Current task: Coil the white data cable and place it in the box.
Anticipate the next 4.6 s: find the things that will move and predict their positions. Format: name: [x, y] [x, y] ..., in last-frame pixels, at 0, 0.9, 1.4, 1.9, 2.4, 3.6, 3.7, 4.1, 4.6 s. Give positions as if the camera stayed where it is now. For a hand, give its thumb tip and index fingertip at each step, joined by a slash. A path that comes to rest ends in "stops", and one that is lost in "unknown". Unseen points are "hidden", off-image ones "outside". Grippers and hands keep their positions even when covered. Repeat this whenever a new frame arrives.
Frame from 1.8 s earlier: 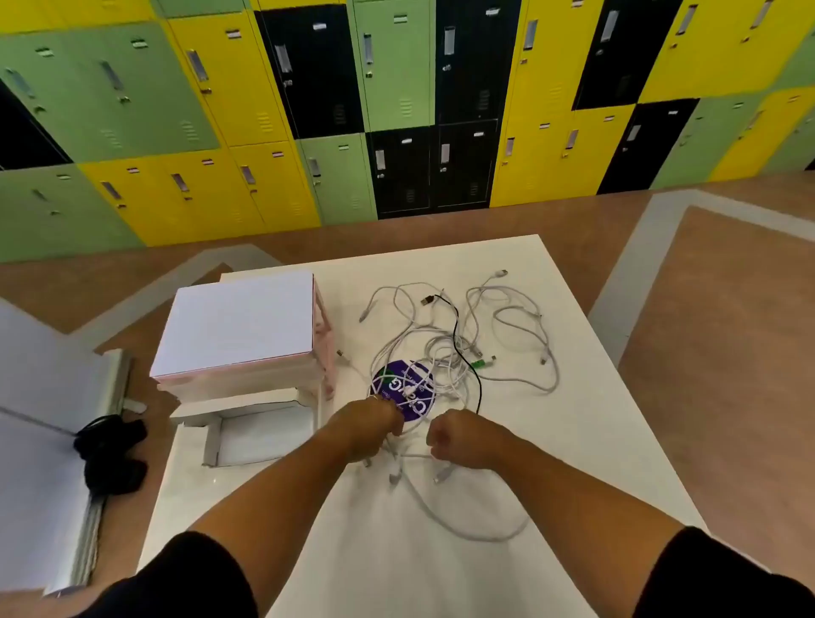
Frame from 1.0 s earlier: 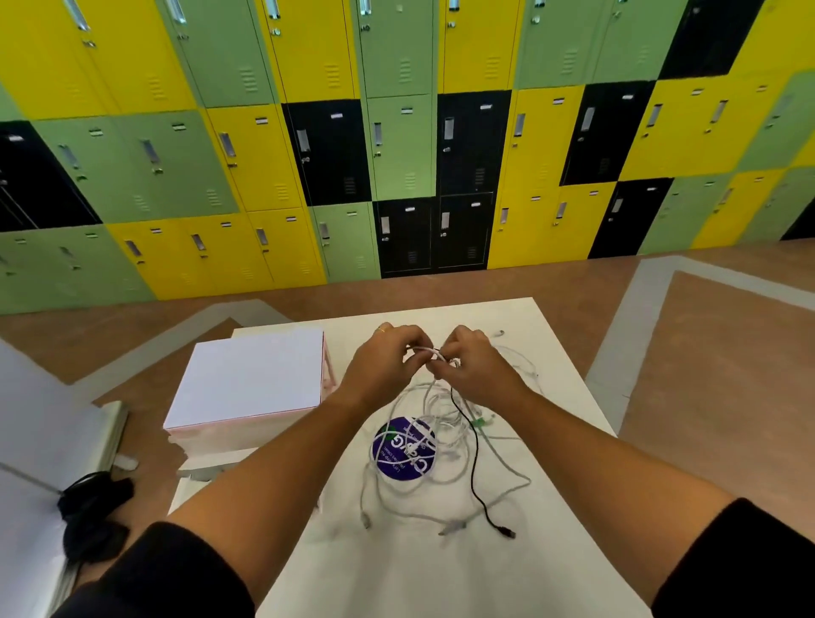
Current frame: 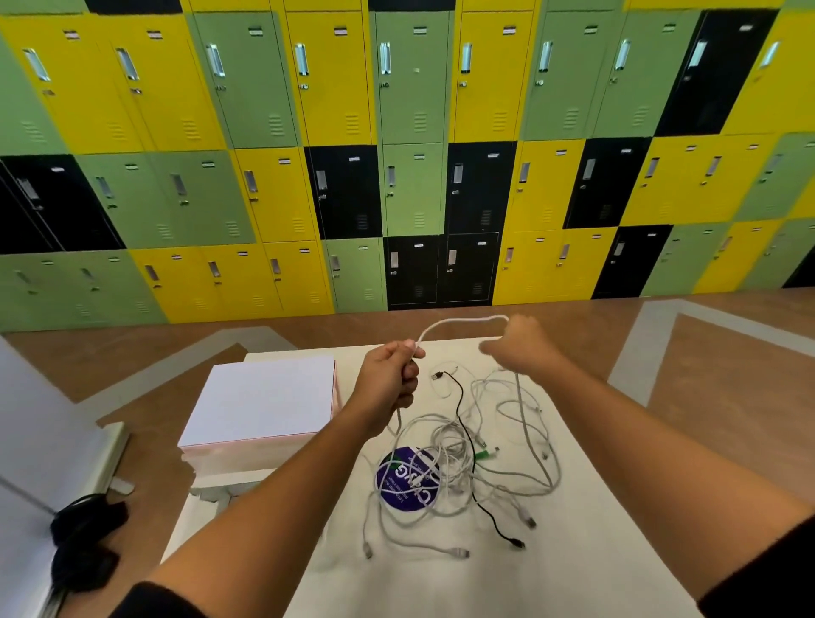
white data cable: [490, 319] [462, 341] [463, 353] [412, 442] [424, 383] [411, 410] [403, 413] [421, 376] [433, 396]
left hand: [409, 342]/[423, 356] [397, 374]/[406, 397] [403, 359]/[408, 383] [384, 367]/[407, 374] [419, 384]/[432, 400] [376, 341]/[397, 346] [370, 339]/[394, 344] [411, 373]/[426, 399] [424, 369]/[436, 390]
right hand: [482, 349]/[506, 334] [452, 355]/[452, 366] [473, 379]/[461, 390] [398, 454]/[417, 465] [426, 375]/[429, 378] [420, 436]/[410, 452] [414, 441]/[408, 456] [419, 374]/[416, 378] [433, 363]/[432, 375]

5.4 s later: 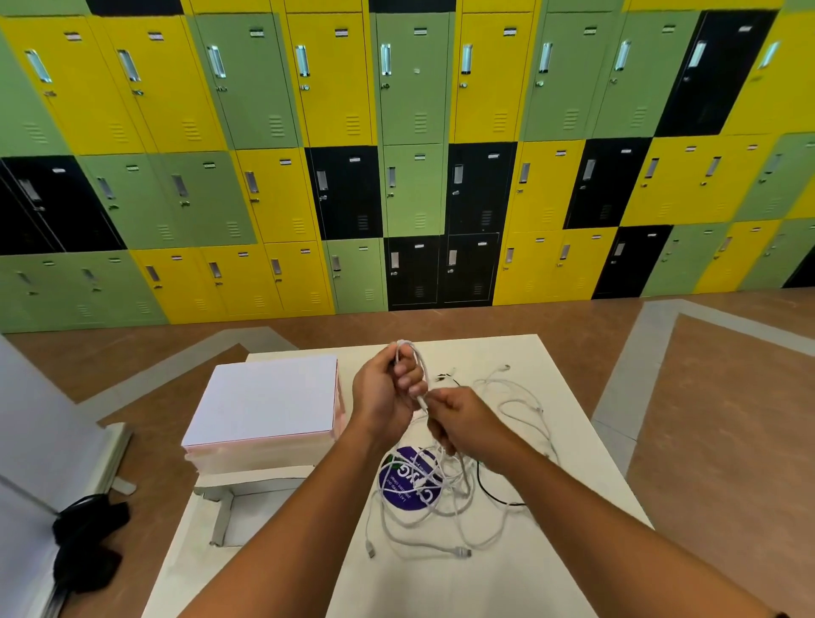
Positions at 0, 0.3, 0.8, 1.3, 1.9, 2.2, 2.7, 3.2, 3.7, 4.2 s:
white data cable: [422, 376] [408, 411] [433, 373] [423, 368] [394, 352] [381, 350] [426, 372] [423, 366] [420, 376] [382, 373]
left hand: [399, 345]/[412, 355] [391, 349]/[413, 362] [421, 347]/[426, 371] [404, 338]/[400, 362] [367, 333]/[369, 355] [350, 332]/[353, 350] [405, 349]/[404, 373] [402, 354]/[412, 377] [397, 355]/[407, 378] [354, 337]/[363, 355]
right hand: [422, 398]/[421, 421] [417, 431]/[416, 448] [420, 372]/[435, 376] [424, 347]/[412, 366] [445, 351]/[446, 365] [488, 395]/[481, 407] [457, 337]/[444, 341] [417, 366]/[406, 374] [414, 409]/[413, 394] [470, 510]/[462, 503]

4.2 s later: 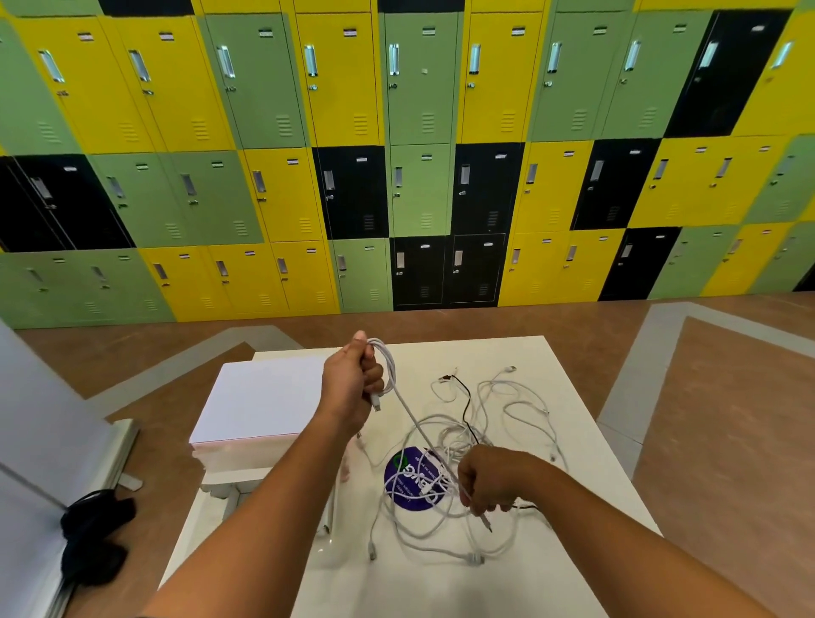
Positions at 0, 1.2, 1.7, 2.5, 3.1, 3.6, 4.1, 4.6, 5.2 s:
white data cable: [390, 373] [419, 385] [428, 405] [426, 366] [431, 372] [428, 371] [409, 366] [416, 372] [424, 388]
left hand: [362, 336]/[371, 355] [394, 372]/[419, 377] [422, 369]/[426, 390] [403, 339]/[415, 352] [416, 345]/[432, 356] [409, 342]/[415, 358] [388, 335]/[397, 351] [392, 342]/[400, 361] [427, 358]/[432, 369]
right hand: [477, 512]/[469, 504] [439, 384]/[442, 392] [435, 387]/[436, 394] [472, 353]/[457, 364] [449, 363]/[435, 368] [413, 402]/[400, 375] [393, 477]/[396, 465] [407, 393]/[407, 388] [435, 401]/[427, 391]

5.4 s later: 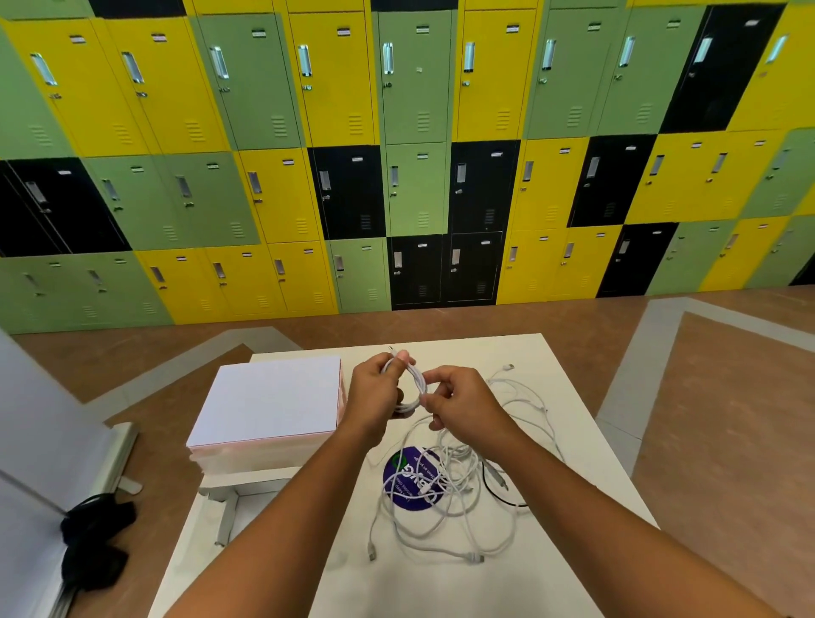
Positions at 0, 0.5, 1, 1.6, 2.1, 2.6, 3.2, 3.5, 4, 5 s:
white data cable: [413, 386] [411, 378] [433, 382] [432, 382] [428, 379] [436, 395] [417, 398] [417, 397] [426, 397] [429, 389]
left hand: [402, 351]/[416, 363] [389, 344]/[402, 352] [420, 359]/[426, 364] [420, 359]/[425, 357] [406, 353]/[408, 353] [425, 376]/[431, 372] [393, 366]/[413, 366] [419, 366]/[416, 370] [413, 370]/[424, 378] [422, 362]/[422, 355]
right hand: [422, 394]/[419, 377] [443, 393]/[443, 398] [473, 357]/[471, 348] [453, 366]/[443, 369] [448, 383]/[426, 387] [440, 397]/[435, 394] [422, 444]/[426, 425] [443, 406]/[436, 404] [446, 384]/[440, 381] [436, 392]/[444, 379]

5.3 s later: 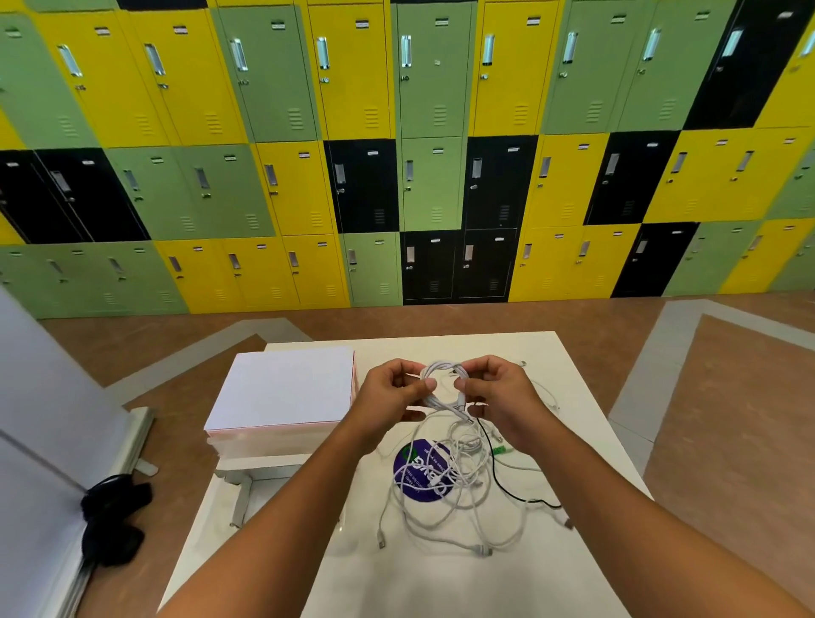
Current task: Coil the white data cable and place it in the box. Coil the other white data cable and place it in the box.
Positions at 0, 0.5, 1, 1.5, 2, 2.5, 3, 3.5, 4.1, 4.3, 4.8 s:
white data cable: [443, 385] [404, 402] [311, 500] [303, 497] [307, 497] stops
white data cable: [427, 538] [427, 538] [427, 538] [427, 538] [427, 538] [430, 525] [439, 492] [460, 289] [487, 206] [453, 231] [445, 230]
left hand: [432, 380]/[429, 375] [388, 403]/[383, 398] [297, 500]/[295, 502] [283, 499]/[283, 484] [289, 503]/[290, 495] [368, 496]/[368, 501] [413, 498]/[441, 492] [458, 395]/[460, 395] [455, 345]/[468, 359] [442, 323]/[464, 324] [462, 309]/[478, 336]
right hand: [455, 385]/[458, 374] [422, 393]/[422, 388] [345, 492]/[342, 484] [335, 513]/[326, 502] [334, 527]/[319, 509] [436, 504]/[425, 499] [442, 510]/[449, 495] [465, 260]/[479, 280] [487, 159]/[515, 176] [472, 202]/[485, 226] [484, 231]/[483, 229]

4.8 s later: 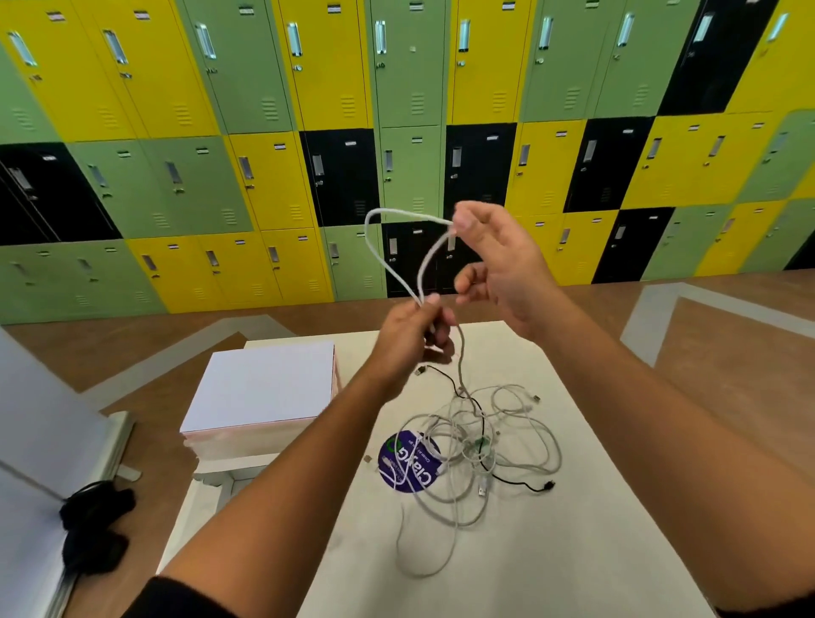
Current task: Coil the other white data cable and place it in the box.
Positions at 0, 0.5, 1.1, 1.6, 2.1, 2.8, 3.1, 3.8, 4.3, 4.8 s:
white data cable: [414, 217] [380, 233] [413, 314] [409, 349] [444, 352] [441, 334] [414, 395] [429, 383] [428, 366] [442, 366]
left hand: [438, 298]/[454, 325] [414, 296]/[431, 290] [393, 382]/[402, 375] [406, 384]/[425, 369] [431, 351]/[444, 386] [425, 321]/[418, 354] [396, 320]/[407, 344] [422, 357]/[436, 381] [424, 361]/[424, 380] [429, 345]/[442, 371]
right hand: [455, 217]/[455, 215] [482, 294]/[471, 301] [507, 268]/[503, 286] [488, 368]/[502, 330] [444, 349]/[439, 363] [453, 335]/[445, 362] [419, 404]/[409, 427] [433, 366]/[438, 377] [429, 348]/[434, 348] [444, 334]/[448, 338]

